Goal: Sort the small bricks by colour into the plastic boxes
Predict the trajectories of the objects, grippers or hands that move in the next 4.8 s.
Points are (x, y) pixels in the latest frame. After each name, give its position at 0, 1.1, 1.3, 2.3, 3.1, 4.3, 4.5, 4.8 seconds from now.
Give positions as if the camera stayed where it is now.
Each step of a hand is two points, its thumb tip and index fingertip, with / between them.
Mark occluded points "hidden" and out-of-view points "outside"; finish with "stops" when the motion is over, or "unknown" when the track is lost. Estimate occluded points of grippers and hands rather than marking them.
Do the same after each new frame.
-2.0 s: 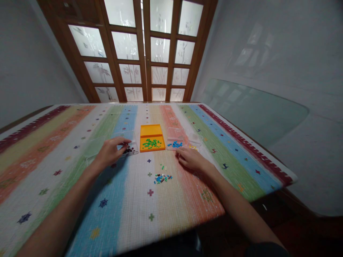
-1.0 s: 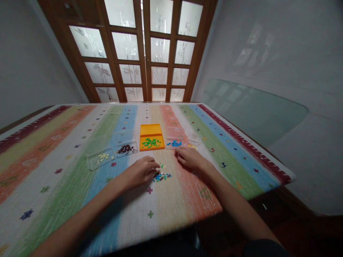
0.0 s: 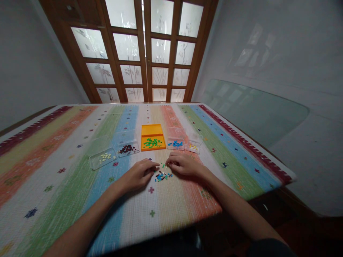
pale yellow brick: (163, 166) (163, 166) (164, 168) (133, 147) hidden hidden hidden hidden
left hand: (154, 171)/(160, 168) (162, 173)/(164, 176) (163, 169)/(164, 172) (133, 146)/(135, 146) (98, 152)/(103, 151) (137, 169)/(141, 162) stops
right hand: (171, 165)/(167, 168) (174, 162)/(170, 163) (174, 162)/(169, 163) (175, 161)/(172, 163) (176, 162)/(171, 164) (176, 174)/(172, 173) (177, 172)/(171, 170) (173, 169)/(171, 172)

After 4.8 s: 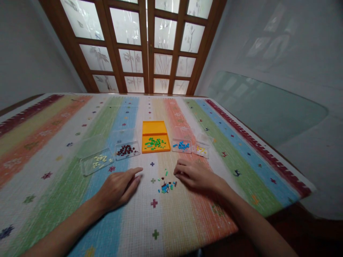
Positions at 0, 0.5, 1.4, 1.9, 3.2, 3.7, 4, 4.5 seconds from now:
small blue brick: hidden hidden (168, 187) (167, 185) (167, 184) (176, 172) stops
right hand: (178, 175)/(176, 179) (172, 184)/(170, 185) (175, 179)/(172, 176) (170, 186)/(167, 185) (171, 185)/(167, 187) (181, 170)/(175, 172) (176, 178)/(168, 174) (176, 172)/(174, 178)

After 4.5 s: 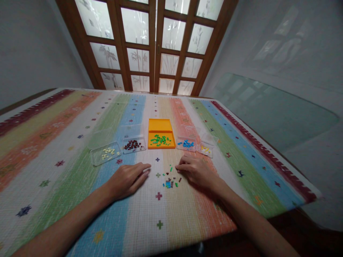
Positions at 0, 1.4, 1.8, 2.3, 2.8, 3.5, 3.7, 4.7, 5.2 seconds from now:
small blue brick: (178, 170) (189, 144) hidden hidden hidden hidden hidden hidden hidden
left hand: (147, 175)/(151, 169) (146, 176)/(150, 174) (146, 175)/(150, 174) (147, 176)/(150, 174) (146, 176)/(149, 174) (151, 179)/(154, 177) (158, 177)/(162, 172) (169, 164)/(170, 162) (175, 168)/(169, 168)
right hand: (180, 169)/(177, 174) (192, 145)/(185, 142) (191, 152)/(189, 153) (190, 150)/(188, 151) (194, 146)/(189, 145) (185, 164)/(187, 168) (183, 164)/(186, 167) stops

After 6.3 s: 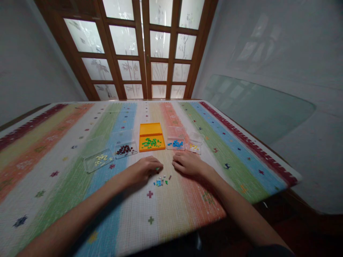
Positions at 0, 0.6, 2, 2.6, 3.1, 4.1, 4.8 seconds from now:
small green brick: (167, 182) (167, 182) (167, 182) (167, 182) (167, 182) hidden (149, 137)
left hand: (152, 170)/(163, 173) (155, 169)/(157, 173) (152, 162)/(156, 164) (166, 182)/(167, 186) (166, 182)/(168, 188) (166, 180)/(167, 186) (150, 138)/(147, 134)

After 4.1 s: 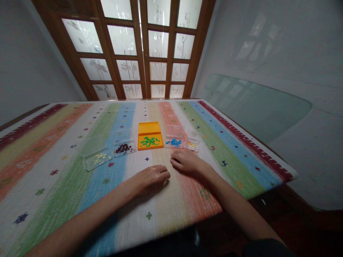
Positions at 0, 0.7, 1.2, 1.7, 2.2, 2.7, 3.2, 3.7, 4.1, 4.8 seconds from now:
tiny green brick: hidden hidden hidden hidden hidden hidden hidden (166, 177) (167, 180) (148, 141)
left hand: (164, 177)/(165, 183) (148, 137)/(145, 133) (144, 136)/(144, 131) (150, 159)/(153, 157) (157, 183)/(154, 184) (155, 179)/(155, 182) (164, 176)/(161, 182) (162, 174)/(165, 178) (159, 185)/(167, 187) (147, 142)/(149, 144)

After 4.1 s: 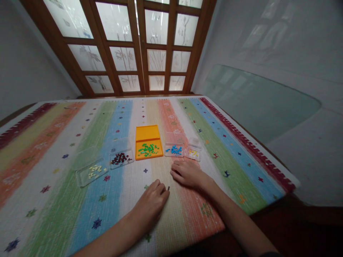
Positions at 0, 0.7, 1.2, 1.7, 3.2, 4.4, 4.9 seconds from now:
tiny green brick: (167, 193) (146, 153) (149, 147) hidden hidden hidden hidden
left hand: (159, 198)/(167, 201) (145, 154)/(148, 156) (147, 147)/(150, 150) (143, 168)/(147, 168) (154, 200)/(159, 192) (158, 188)/(162, 191) (150, 190)/(157, 195)

